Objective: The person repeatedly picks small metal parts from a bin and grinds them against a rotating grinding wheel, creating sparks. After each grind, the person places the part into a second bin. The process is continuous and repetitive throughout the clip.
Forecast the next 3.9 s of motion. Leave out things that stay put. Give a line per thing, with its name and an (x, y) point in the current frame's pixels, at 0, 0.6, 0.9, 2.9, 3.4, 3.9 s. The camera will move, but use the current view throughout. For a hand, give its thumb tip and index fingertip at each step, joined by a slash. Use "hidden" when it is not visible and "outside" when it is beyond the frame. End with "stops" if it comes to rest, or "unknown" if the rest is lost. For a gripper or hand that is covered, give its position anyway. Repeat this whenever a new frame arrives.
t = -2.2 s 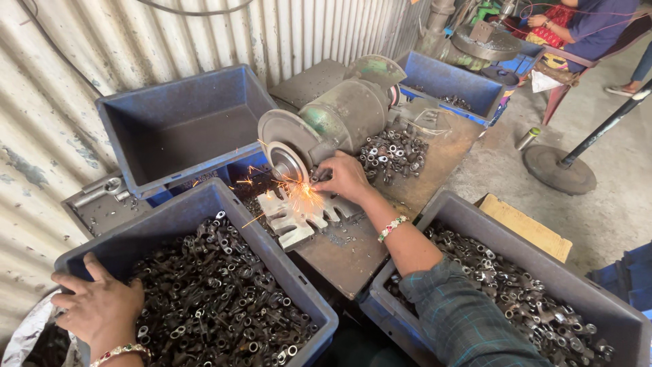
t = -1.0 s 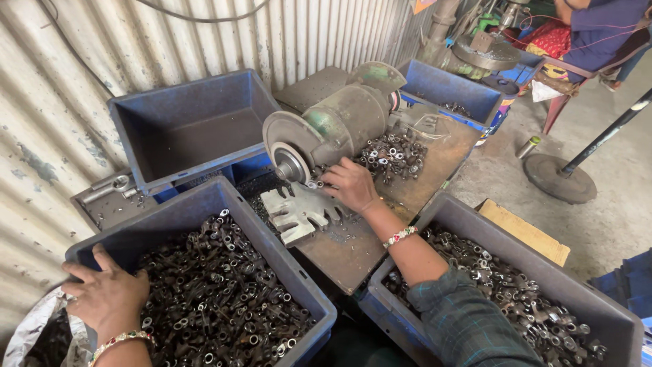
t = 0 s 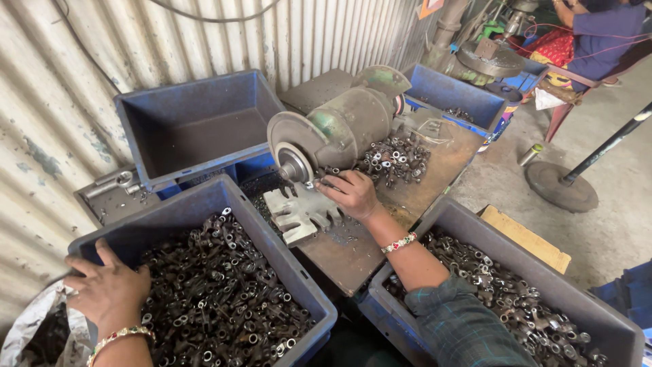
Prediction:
small dark metal part with ring end: hidden hidden hidden (321, 197) (330, 194) (325, 183)
right hand: (325, 189)/(320, 185) (315, 195)/(327, 186) (386, 187)/(396, 178) (314, 205)/(320, 193) (319, 206)/(325, 188) (318, 196)/(327, 183)

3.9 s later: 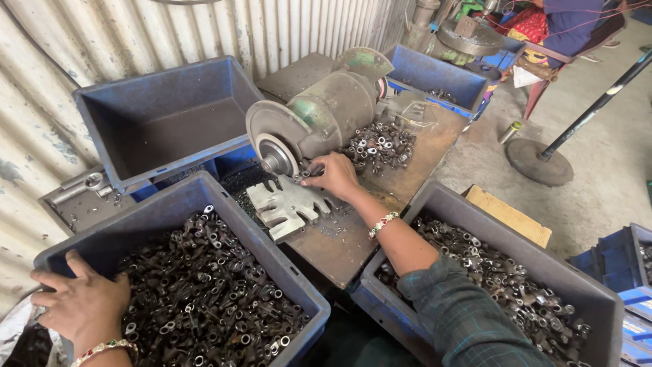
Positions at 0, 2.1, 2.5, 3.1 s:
small dark metal part with ring end: (310, 172) (314, 171) (322, 163) (304, 171)
right hand: (304, 186)/(313, 173) (310, 178)/(320, 171) (320, 170)/(318, 164) (312, 177)/(313, 171)

